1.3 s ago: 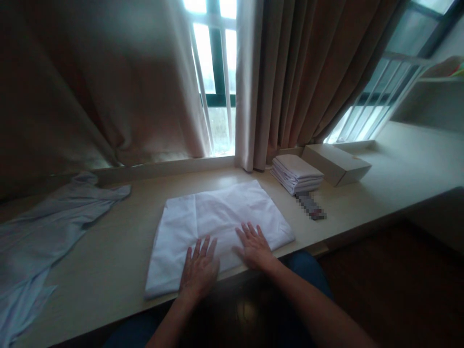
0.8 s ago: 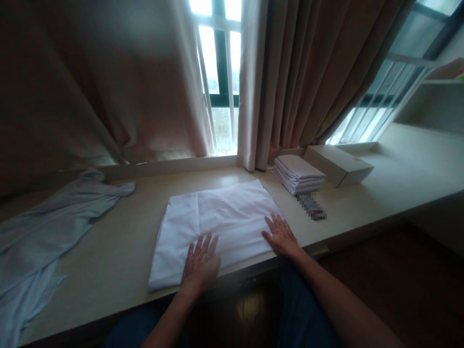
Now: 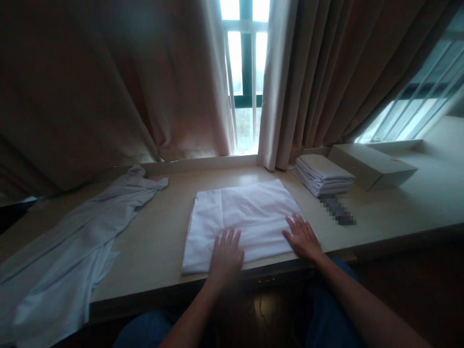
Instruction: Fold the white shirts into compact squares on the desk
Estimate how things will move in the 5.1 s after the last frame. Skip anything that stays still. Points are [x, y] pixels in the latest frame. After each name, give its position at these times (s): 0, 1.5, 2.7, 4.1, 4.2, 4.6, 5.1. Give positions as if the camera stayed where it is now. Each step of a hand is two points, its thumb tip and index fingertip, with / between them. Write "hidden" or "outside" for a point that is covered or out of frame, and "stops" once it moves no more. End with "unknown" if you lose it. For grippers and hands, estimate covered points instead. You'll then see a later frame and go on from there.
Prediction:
left hand: [241, 248]/[241, 233] [239, 251]/[236, 236] [189, 250]/[184, 246] [197, 250]/[186, 245] [195, 250]/[186, 245] [193, 250]/[185, 245] [190, 249]/[181, 243]

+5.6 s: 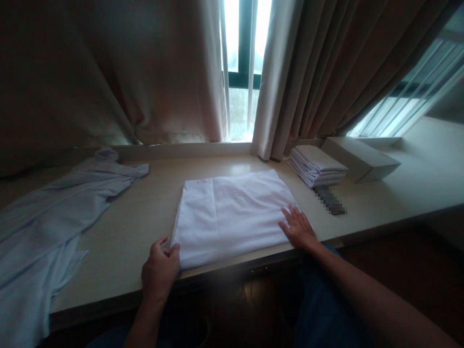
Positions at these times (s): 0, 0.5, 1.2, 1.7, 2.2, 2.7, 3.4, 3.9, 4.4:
left hand: [177, 243]/[166, 239] [247, 255]/[245, 235] [244, 256]/[241, 233] [189, 234]/[178, 228] [179, 232]/[178, 235] [180, 248]/[176, 254] [175, 255]/[171, 255] [206, 246]/[191, 231] [205, 245]/[186, 231]

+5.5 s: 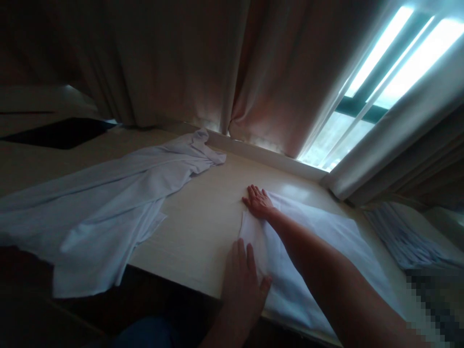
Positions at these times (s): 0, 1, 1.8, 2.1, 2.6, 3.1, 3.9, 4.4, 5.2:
white shirt: [308, 253] [294, 250] [290, 248] [300, 247] [300, 247] [300, 247] [301, 241] stops
left hand: [265, 275]/[251, 245] [255, 209]/[248, 211] [251, 205]/[247, 199] [311, 262]/[314, 247] [326, 314]/[342, 297] [323, 302]/[326, 282] [377, 267]/[368, 267] [389, 261]/[368, 255] [385, 290]/[380, 271]
right hand: [244, 198]/[249, 188] [335, 310]/[337, 285] [332, 307]/[336, 282] [330, 305]/[334, 280] [357, 317]/[360, 291] [401, 284]/[395, 274] [382, 268]/[371, 264] [384, 268]/[374, 261] [400, 285]/[389, 281]

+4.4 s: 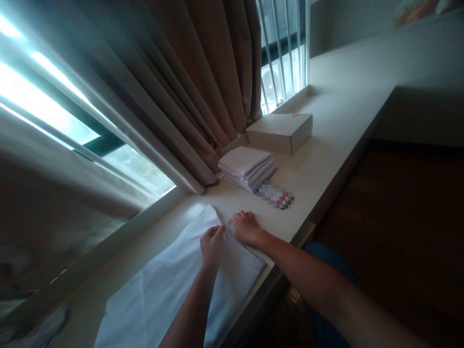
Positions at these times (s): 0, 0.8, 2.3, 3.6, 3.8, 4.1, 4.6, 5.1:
left hand: [223, 226]/[224, 228] [242, 242]/[237, 228] [226, 219]/[220, 209] [179, 274]/[175, 259] [174, 276]/[171, 260] [172, 274]/[170, 259] [148, 286]/[144, 276] [135, 297]/[126, 289]
right hand: [232, 226]/[231, 225] [241, 230]/[242, 229] [226, 281]/[227, 253] [170, 288]/[172, 268] [151, 283]/[157, 267] [197, 232]/[200, 218] [205, 225]/[208, 210] [206, 225]/[208, 211]

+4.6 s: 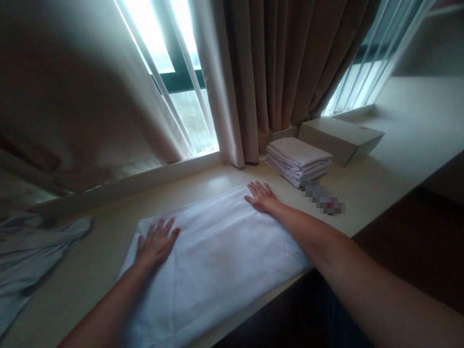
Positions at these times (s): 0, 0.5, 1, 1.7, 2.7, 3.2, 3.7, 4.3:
white shirt: [210, 256] [210, 256] [210, 256] [210, 256] [211, 269] [212, 282] [212, 276] [213, 280]
left hand: [177, 231]/[173, 220] [162, 235]/[153, 225] [149, 276]/[140, 254] outside outside unknown
right hand: [246, 197]/[249, 185] [246, 198]/[248, 185] [246, 198]/[247, 188] [316, 274]/[291, 259] [313, 282]/[298, 274] [319, 286]/[309, 285] [322, 285]/[306, 278] [321, 285]/[305, 277]

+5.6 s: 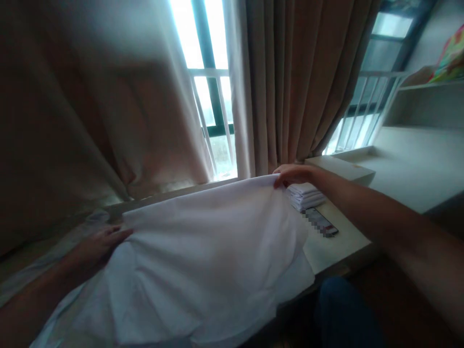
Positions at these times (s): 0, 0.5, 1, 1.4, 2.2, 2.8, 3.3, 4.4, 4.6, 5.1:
white shirt: [207, 261] [227, 259] [231, 256] stops
right hand: [275, 189]/[272, 186] [266, 202]/[270, 201] [283, 228]/[289, 224] [286, 231]/[286, 227] [259, 287]/[267, 284] [263, 281]/[263, 277] [251, 301]/[247, 284] [245, 295]/[237, 281] [239, 309]/[237, 288] [266, 259]/[267, 261]

